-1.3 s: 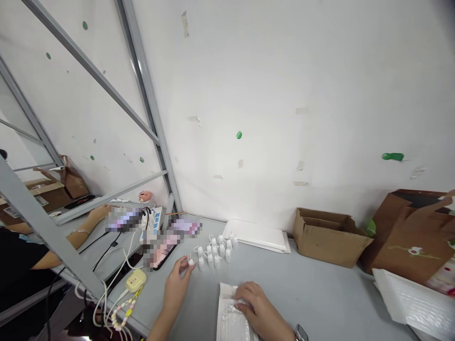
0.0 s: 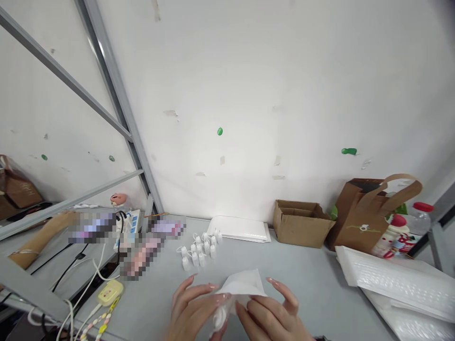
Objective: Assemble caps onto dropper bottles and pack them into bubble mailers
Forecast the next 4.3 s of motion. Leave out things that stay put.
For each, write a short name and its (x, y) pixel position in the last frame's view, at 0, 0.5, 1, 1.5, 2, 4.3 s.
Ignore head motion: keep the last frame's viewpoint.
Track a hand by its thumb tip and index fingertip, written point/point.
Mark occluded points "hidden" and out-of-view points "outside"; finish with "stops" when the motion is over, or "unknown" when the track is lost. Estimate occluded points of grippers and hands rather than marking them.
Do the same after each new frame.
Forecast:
white bubble mailer: (240, 292) (237, 287) (253, 282) (243, 300) (241, 306) (251, 265)
left hand: (213, 306)/(223, 298) (227, 299)/(239, 293) (186, 266)/(178, 258) (188, 264)/(185, 263) (188, 266)/(181, 265) (258, 293)/(246, 261)
right hand: (249, 306)/(236, 309) (251, 306)/(235, 313) (279, 271)/(274, 271) (239, 279)/(238, 283) (236, 288)/(235, 292) (258, 257)/(262, 236)

